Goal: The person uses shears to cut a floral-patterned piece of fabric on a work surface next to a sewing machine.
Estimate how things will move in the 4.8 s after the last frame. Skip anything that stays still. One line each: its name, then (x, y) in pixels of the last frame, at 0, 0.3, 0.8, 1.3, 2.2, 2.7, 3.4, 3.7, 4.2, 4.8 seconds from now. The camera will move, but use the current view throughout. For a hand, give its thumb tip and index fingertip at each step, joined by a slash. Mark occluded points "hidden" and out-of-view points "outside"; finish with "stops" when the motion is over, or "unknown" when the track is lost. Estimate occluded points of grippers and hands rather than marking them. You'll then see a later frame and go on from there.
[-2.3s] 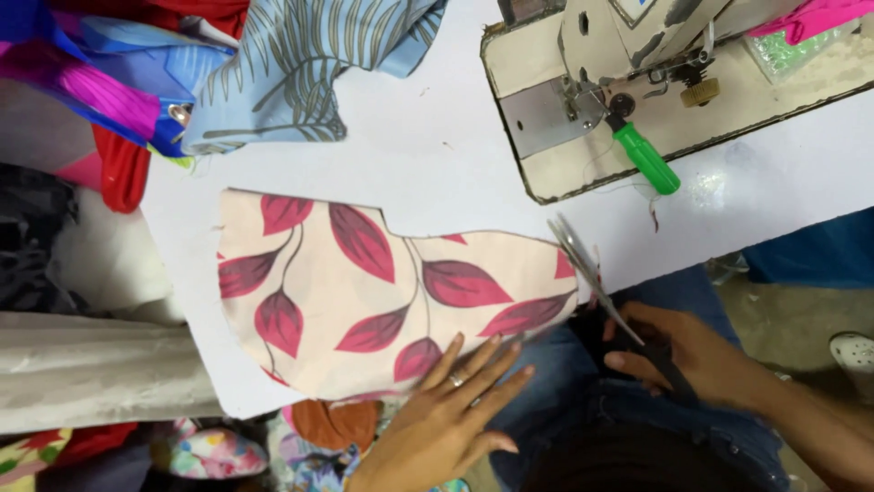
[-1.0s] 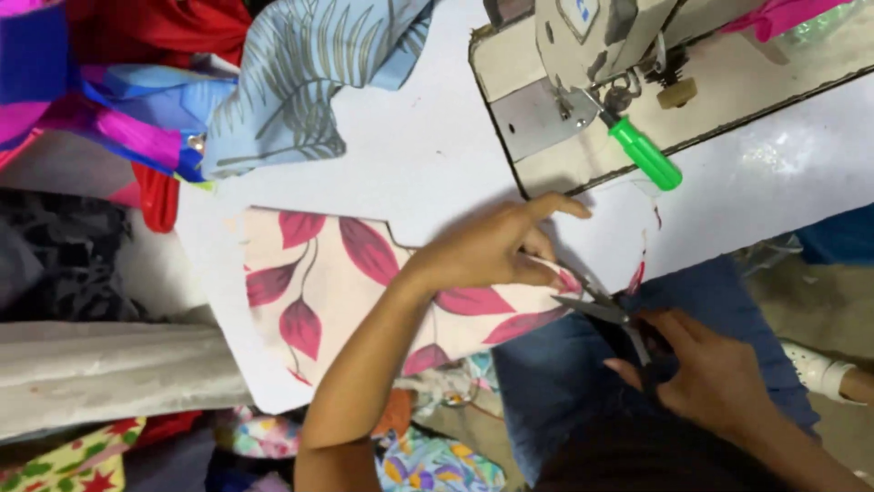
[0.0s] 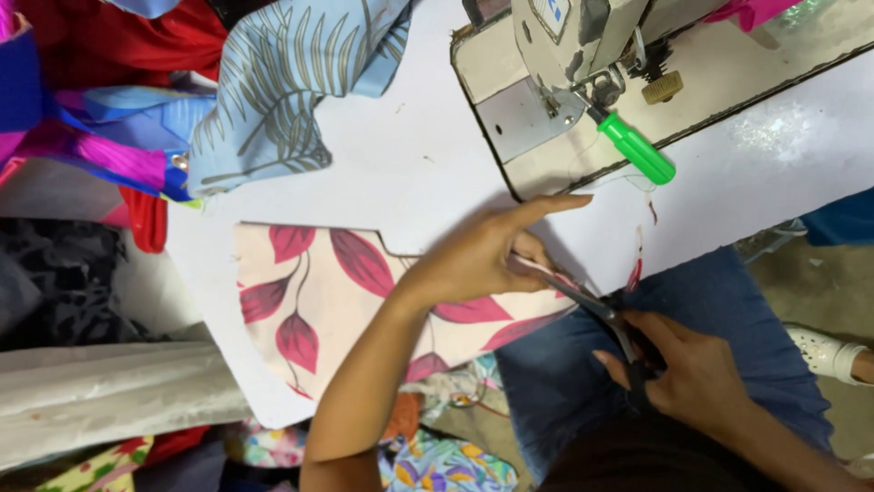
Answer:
left hand: (542, 287)/(587, 205) (548, 286)/(591, 206) (544, 291)/(591, 209) (550, 294)/(592, 212) (549, 290)/(582, 201) (547, 295)/(582, 200) (539, 301)/(577, 196) (539, 302)/(581, 201) (551, 310)/(585, 209) (551, 313)/(588, 213)
right hand: (603, 356)/(621, 317) (609, 352)/(623, 318) (597, 359)/(619, 313) (607, 348)/(625, 315) (614, 343)/(627, 312) (598, 354)/(617, 307) (600, 354)/(616, 305) (604, 354)/(619, 308) (629, 344)/(631, 308) (616, 358)/(625, 306)

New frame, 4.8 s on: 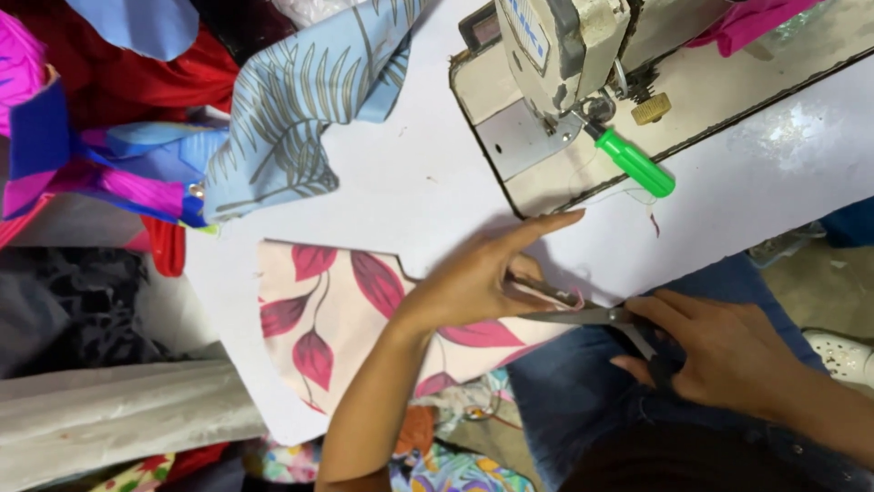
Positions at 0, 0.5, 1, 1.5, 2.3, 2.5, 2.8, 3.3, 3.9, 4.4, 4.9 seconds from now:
cream fabric with pink leaf print: (378, 314) (374, 317) (366, 320) (294, 331) (307, 335) (294, 347) (322, 302) (353, 284) (326, 267) (325, 259) (331, 247)
black-handled shears: (617, 318) (626, 308) (662, 290) (627, 307) (585, 308) (592, 293) (564, 300) (561, 322) (543, 339) (554, 339) (561, 330)
left hand: (550, 316)/(579, 216) (548, 318)/(576, 221) (421, 215)/(403, 158) (428, 257)/(402, 194) (509, 323)/(533, 280) (435, 290)/(417, 240) (408, 197)/(359, 160) (365, 225)/(317, 188) (410, 229)/(362, 187) (429, 270)/(398, 227) (411, 366)/(372, 284)
right hand: (619, 360)/(626, 308) (635, 352)/(640, 302) (658, 339)/(676, 304) (634, 324)/(610, 332) (622, 354)/(573, 336) (622, 328)/(574, 317) (584, 339)/(553, 328) (561, 352)/(544, 343) (541, 372)/(527, 361) (548, 370)/(535, 359) (558, 363)/(545, 353)

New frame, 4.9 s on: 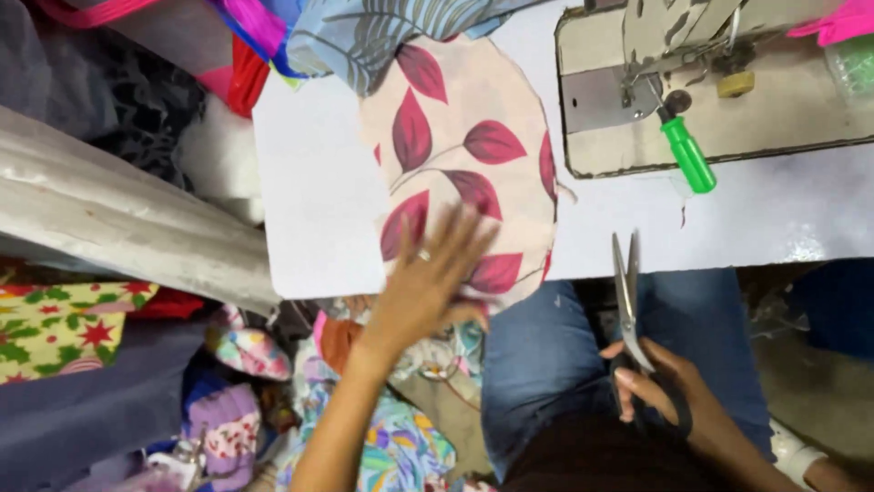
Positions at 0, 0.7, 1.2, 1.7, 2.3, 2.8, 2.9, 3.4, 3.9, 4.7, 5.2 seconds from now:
cream fabric with pink leaf print: (464, 171) (472, 159) (490, 161) (495, 174) (471, 225) (474, 224) (476, 229) (477, 245) (478, 260) stops
black-handled shears: (632, 342) (639, 337) (641, 338) (615, 320) (503, 232) (708, 374) (699, 419) (650, 367) (645, 364) (649, 357) (662, 362)
left hand: (495, 315)/(491, 222) (589, 229)/(575, 162) (413, 265)/(383, 246) (510, 319)/(490, 333) (574, 357)/(566, 359) (567, 338)/(570, 336) (573, 345)/(572, 340) (574, 368)/(574, 361) (572, 393)/(569, 385) (575, 396)/(576, 383) (573, 404)/(576, 393)
right hand: (618, 371)/(605, 358) (622, 372)/(611, 356) (626, 371)/(610, 356) (605, 354)/(589, 347) (486, 254)/(514, 272) (679, 414)/(681, 393) (674, 451)/(674, 431) (630, 397)/(622, 380) (618, 388)/(618, 380) (623, 381)/(632, 386) (636, 391)/(634, 378)

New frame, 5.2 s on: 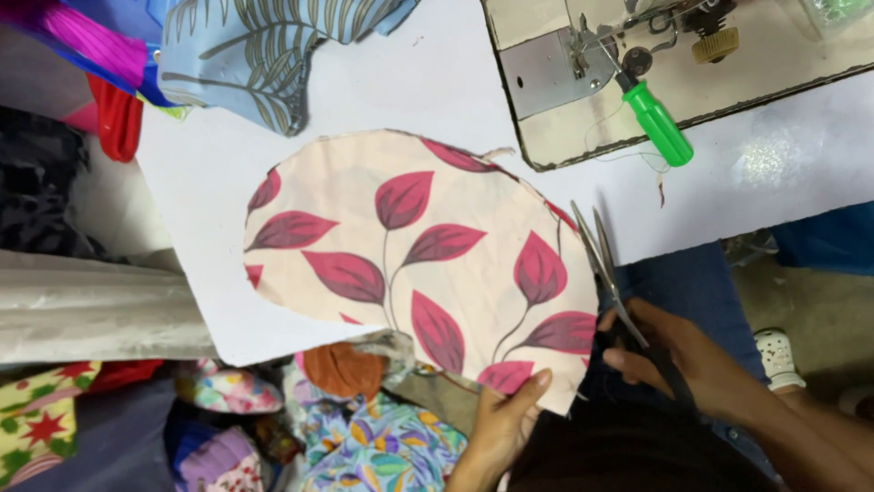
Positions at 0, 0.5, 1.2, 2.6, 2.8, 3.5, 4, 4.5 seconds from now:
cream fabric with pink leaf print: (432, 253) (432, 255) (435, 259) (440, 266) (441, 266) (443, 268) (447, 271) (450, 272)
left hand: (548, 375)/(549, 363) (549, 382)/(551, 365) (550, 384)/(551, 371) (553, 397)/(533, 413) (553, 397)/(532, 415) (555, 405)/(533, 414) (558, 413)/(533, 423) (560, 418)/(538, 430)
right hand: (605, 352)/(601, 337) (597, 349)/(598, 336) (606, 353)/(605, 338) (619, 351)/(627, 342) (621, 352)/(634, 346) (621, 351)/(634, 341) (611, 350)/(621, 330) (616, 355)/(622, 333)

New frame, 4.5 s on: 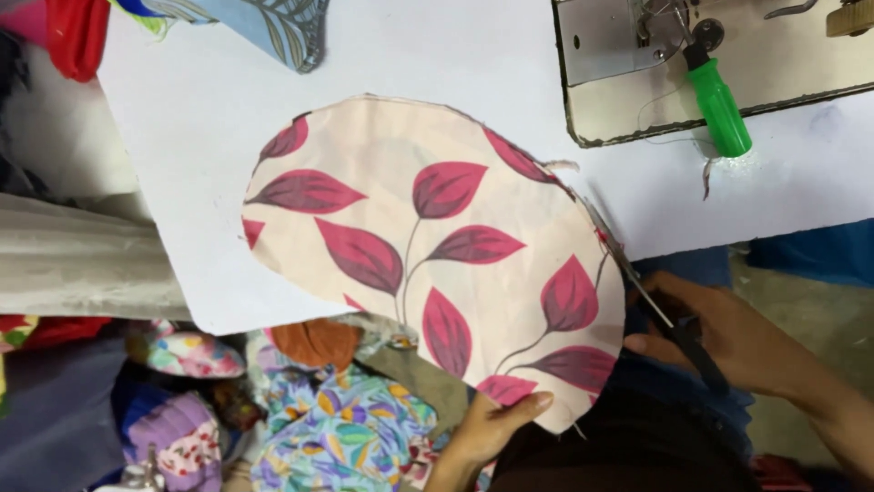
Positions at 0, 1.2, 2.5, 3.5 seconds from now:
cream fabric with pink leaf print: (448, 243) (453, 252) (459, 262) (462, 268)
black-handled shears: (646, 297) (640, 285) (636, 285) (640, 276)
left hand: (550, 399)/(528, 410) (552, 408)/(534, 420) (548, 424)/(531, 435) (541, 431)/(547, 419)
right hand: (624, 341)/(629, 319) (618, 324)/(637, 317) (613, 328)/(624, 307) (621, 322)/(635, 312)

